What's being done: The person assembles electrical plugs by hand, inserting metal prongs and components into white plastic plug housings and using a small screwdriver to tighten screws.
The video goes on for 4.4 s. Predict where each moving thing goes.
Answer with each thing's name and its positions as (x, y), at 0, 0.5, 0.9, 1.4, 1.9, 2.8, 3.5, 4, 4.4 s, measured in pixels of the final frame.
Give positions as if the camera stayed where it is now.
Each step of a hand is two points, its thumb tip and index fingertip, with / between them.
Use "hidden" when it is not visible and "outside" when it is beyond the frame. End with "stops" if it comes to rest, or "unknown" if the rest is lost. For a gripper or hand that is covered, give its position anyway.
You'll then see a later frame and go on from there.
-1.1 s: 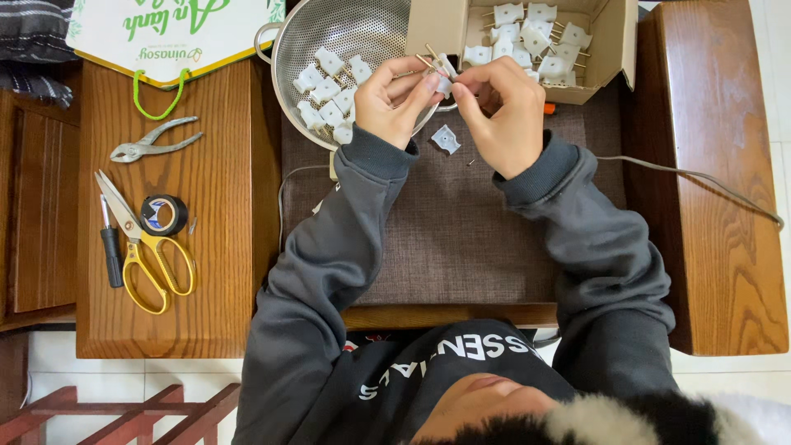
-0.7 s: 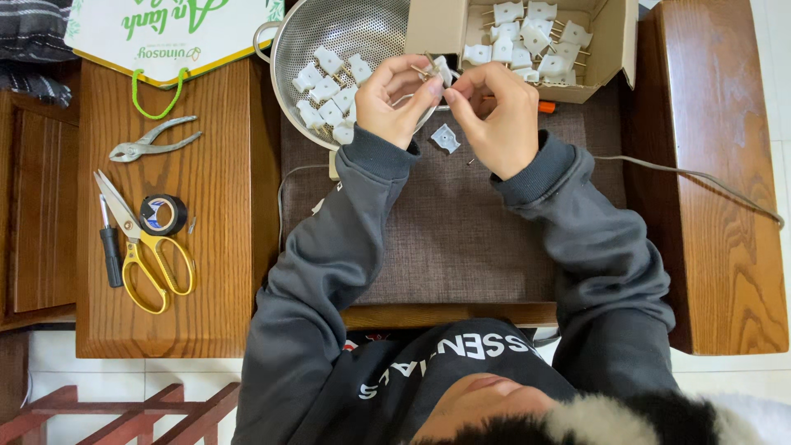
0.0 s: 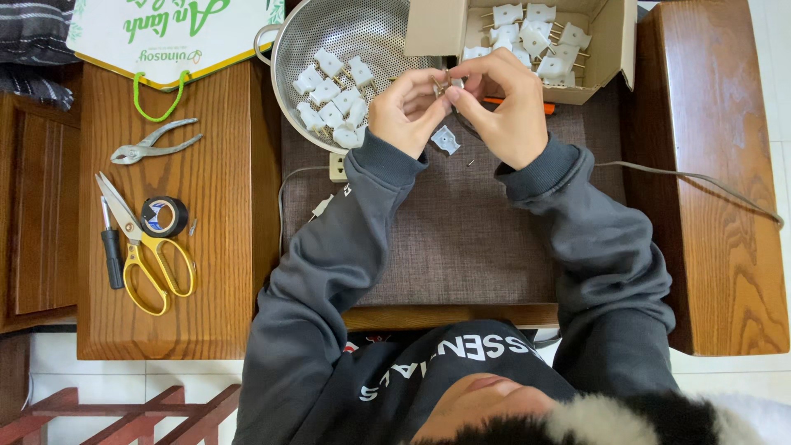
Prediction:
left hand: (454, 95)/(446, 77) (454, 97)/(447, 80) (455, 99)/(451, 77) (445, 86)/(444, 74) (440, 84)/(446, 71) (438, 83)/(440, 63) (441, 89)/(445, 78) stops
right hand: (451, 86)/(452, 75) (460, 78)/(463, 78) (458, 81)/(460, 76) (458, 84)/(459, 78) (457, 83)/(458, 77) (455, 83)/(455, 78) (452, 84)/(450, 68) (453, 84)/(454, 92) (448, 88)/(454, 98)

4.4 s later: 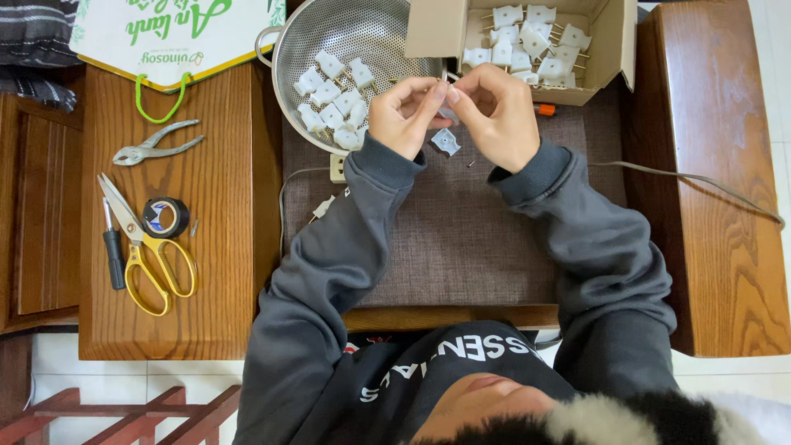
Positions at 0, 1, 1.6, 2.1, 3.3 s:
left hand: (445, 90)/(449, 83) (422, 77)/(427, 63) (424, 79)/(432, 65) (422, 75)/(430, 63) (432, 85)/(437, 68)
right hand: (448, 89)/(454, 99) (447, 96)/(453, 102) (448, 99)/(451, 89) (445, 95)/(439, 92) (449, 94)/(452, 90)

